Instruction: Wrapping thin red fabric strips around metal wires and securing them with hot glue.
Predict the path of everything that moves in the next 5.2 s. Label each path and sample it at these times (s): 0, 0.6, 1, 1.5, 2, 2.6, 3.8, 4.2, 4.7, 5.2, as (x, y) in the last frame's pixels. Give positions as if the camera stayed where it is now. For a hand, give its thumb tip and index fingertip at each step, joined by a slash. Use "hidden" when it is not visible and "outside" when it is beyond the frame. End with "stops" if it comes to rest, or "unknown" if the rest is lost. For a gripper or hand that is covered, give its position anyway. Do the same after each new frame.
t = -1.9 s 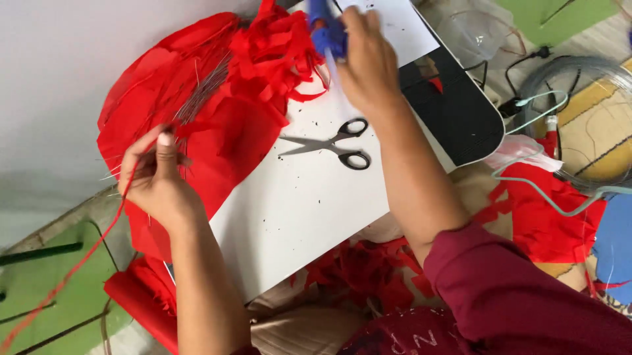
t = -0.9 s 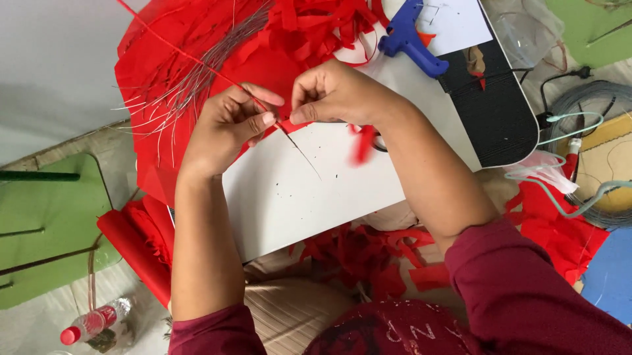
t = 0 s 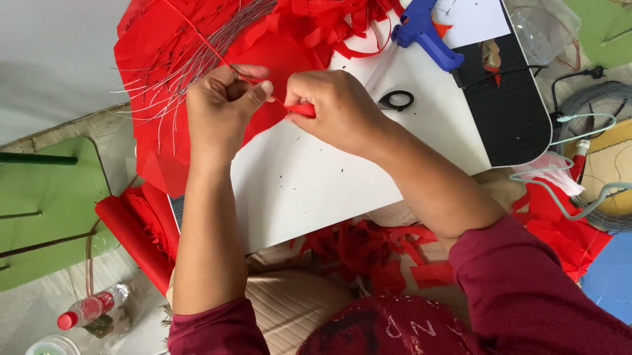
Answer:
red-wrapped metal wire: (219, 57) (201, 54) (192, 73) (201, 65) (225, 61) (242, 62) (230, 62) (242, 61) (217, 59) (228, 62)
thin red fabric strip: (302, 110) (310, 94) (308, 98) (311, 97) (299, 111) (294, 116) (301, 107) (322, 142) (308, 105) (309, 102)
left hand: (268, 86)/(264, 73) (271, 84)/(263, 86) (276, 98)/(267, 91) (275, 101)/(260, 89) (267, 103)/(256, 97) (269, 101)/(253, 90) (249, 67)/(245, 88) (260, 88)/(254, 58) (262, 89)/(252, 83) (261, 86)/(247, 84)
right hand: (293, 118)/(304, 108) (291, 112)/(297, 101) (300, 118)/(302, 110) (292, 110)/(290, 108) (289, 121)/(293, 116) (283, 115)/(292, 116) (280, 116)/(280, 115) (286, 109)/(286, 111) (283, 115)/(289, 111) (283, 114)/(289, 110)

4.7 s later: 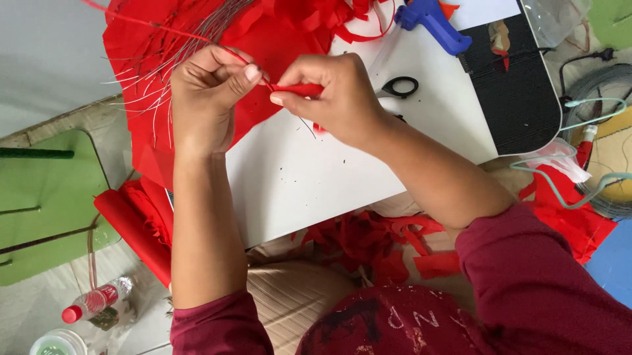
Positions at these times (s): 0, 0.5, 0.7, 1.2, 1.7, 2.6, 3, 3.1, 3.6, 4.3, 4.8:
red-wrapped metal wire: (207, 40) (219, 44) (222, 46) (219, 45) (237, 42) (213, 43) (180, 44) (187, 40) (211, 38) (191, 36) (200, 26)
thin red fabric strip: (304, 90) (305, 86) (319, 116) (328, 132) (327, 130) (295, 85) (332, 138) (327, 142) (295, 89) (326, 128) (299, 87)
left hand: (256, 73)/(245, 67) (254, 69)/(239, 68) (255, 76)/(243, 68) (257, 79)/(247, 69) (272, 83)/(269, 71) (259, 65)/(248, 78) (229, 53)/(239, 52) (228, 53)/(235, 55) (231, 52)/(229, 60) (233, 63)/(231, 51) (235, 62)/(233, 46)

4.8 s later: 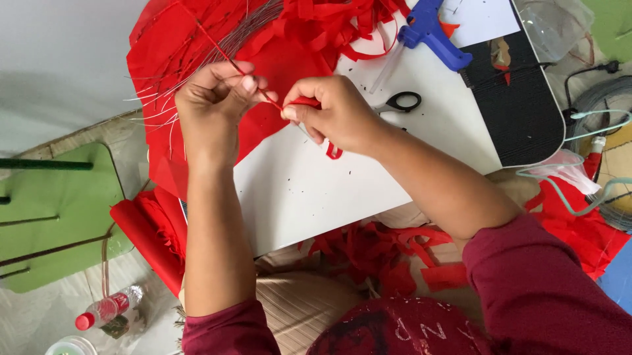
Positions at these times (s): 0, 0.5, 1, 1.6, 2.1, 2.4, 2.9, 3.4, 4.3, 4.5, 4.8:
red-wrapped metal wire: (217, 47) (215, 55) (228, 50) (212, 61) (236, 63) (230, 67) (253, 66) (241, 63) (246, 66) (239, 68) (245, 63)
thin red fabric strip: (308, 103) (335, 138) (305, 104) (325, 117) (354, 156) (309, 127) (319, 150) (330, 148) (341, 153) (305, 132) (317, 127)
left hand: (249, 79)/(247, 65) (271, 85)/(271, 79) (265, 76)/(259, 82) (257, 91)/(255, 81) (276, 109)/(273, 96) (277, 109)/(273, 102) (283, 102)/(269, 102) (281, 99)/(278, 88) (275, 108)/(272, 108) (280, 99)/(275, 110) (265, 97)/(268, 75)
right hand: (290, 114)/(292, 118) (291, 105)/(288, 107) (295, 103)/(293, 112) (311, 93)/(302, 105) (286, 129)/(290, 126) (292, 129)/(294, 132) (288, 133)/(290, 133) (294, 121)/(299, 127) (291, 138)/(301, 141) (303, 121)/(307, 134) (304, 134)/(307, 138)

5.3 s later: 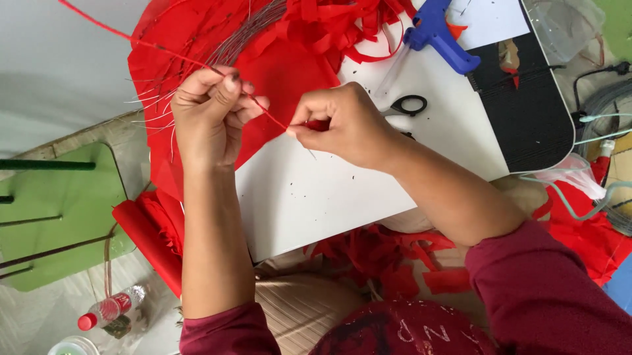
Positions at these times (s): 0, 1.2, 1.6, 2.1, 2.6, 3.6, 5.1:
red-wrapped metal wire: (196, 62) (198, 56) (176, 61) (164, 50) (198, 61) (248, 61) (218, 41)
thin red fabric strip: (316, 125) (318, 112) (346, 161) (311, 114) (307, 106) (337, 84) (337, 63)
black-handled scissors: (390, 112) (390, 112) (390, 112) (390, 112) (390, 112) (390, 112) (410, 137)
left hand: (229, 80)/(229, 73) (264, 82)/(244, 77) (188, 76)/(171, 24) (181, 58)/(179, 46) (287, 98)/(280, 108) (291, 103)/(293, 98) (281, 89)/(283, 84)
right hand: (296, 135)/(301, 137) (304, 119)/(297, 123) (307, 123)/(306, 134) (300, 121)/(295, 124) (302, 102)/(308, 114) (339, 88)/(343, 79) (399, 169)/(387, 137)

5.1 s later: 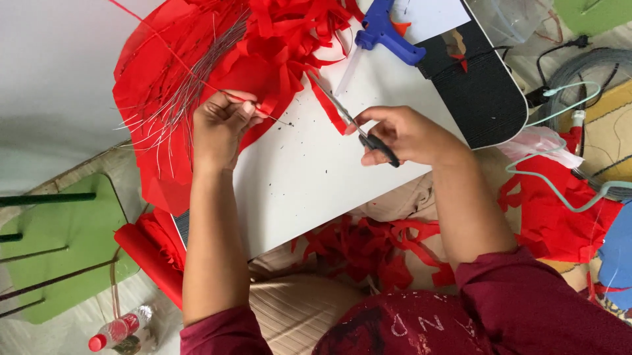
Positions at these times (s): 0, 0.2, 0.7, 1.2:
red-wrapped metal wire: (188, 67) (197, 70) (231, 76) (231, 79)
black-handled scissors: (357, 128) (334, 149) (315, 147) (316, 148)
left hand: (250, 103)/(252, 98) (259, 108)/(261, 102) (278, 119)/(278, 115) (276, 118)/(276, 115)
right hand: (366, 163)/(352, 135) (344, 168)/(334, 159) (317, 180)/(317, 160) (314, 186)/(322, 163)

